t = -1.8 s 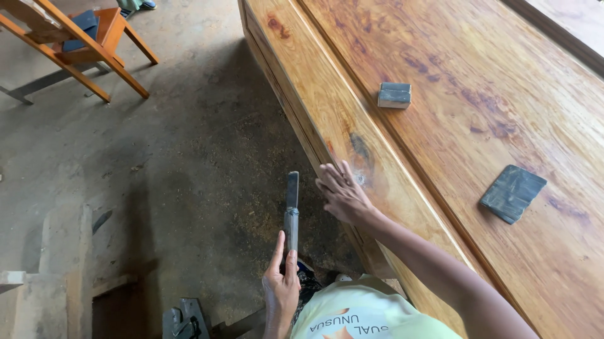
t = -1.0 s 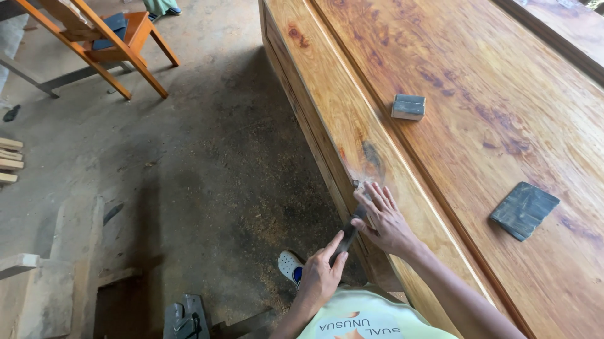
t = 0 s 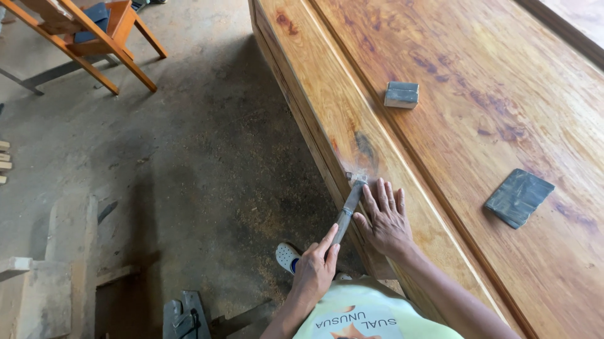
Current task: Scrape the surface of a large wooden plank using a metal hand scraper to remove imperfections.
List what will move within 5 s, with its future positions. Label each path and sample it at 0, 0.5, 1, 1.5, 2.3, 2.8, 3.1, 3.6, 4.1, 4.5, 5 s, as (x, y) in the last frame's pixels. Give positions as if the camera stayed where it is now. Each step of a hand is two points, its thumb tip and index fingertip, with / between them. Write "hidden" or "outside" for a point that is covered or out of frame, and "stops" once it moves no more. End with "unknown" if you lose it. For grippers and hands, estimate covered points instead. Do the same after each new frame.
left hand: (336, 248)/(335, 226) (335, 249)/(332, 226) (338, 246)/(337, 223) (338, 245)/(336, 223) (342, 237)/(341, 215) (339, 248)/(336, 226) (341, 245)/(338, 223) (342, 243)/(338, 221) (339, 247)/(336, 225) stops

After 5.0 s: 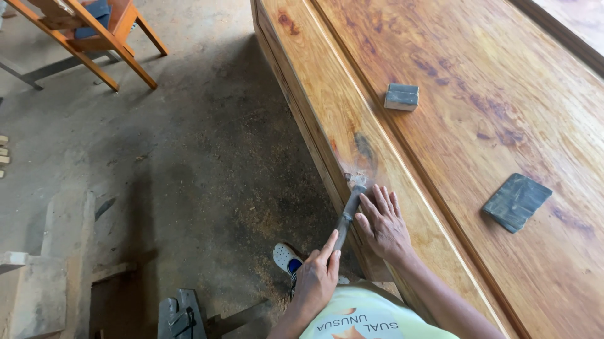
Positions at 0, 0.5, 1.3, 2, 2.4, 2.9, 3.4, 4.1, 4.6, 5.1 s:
right hand: (358, 216)/(363, 195) (356, 217)/(364, 192) (353, 223)/(360, 193) (350, 237)/(358, 203) (351, 237)/(359, 202) (350, 237)/(360, 201) (352, 230)/(361, 195) (352, 236)/(358, 201) stops

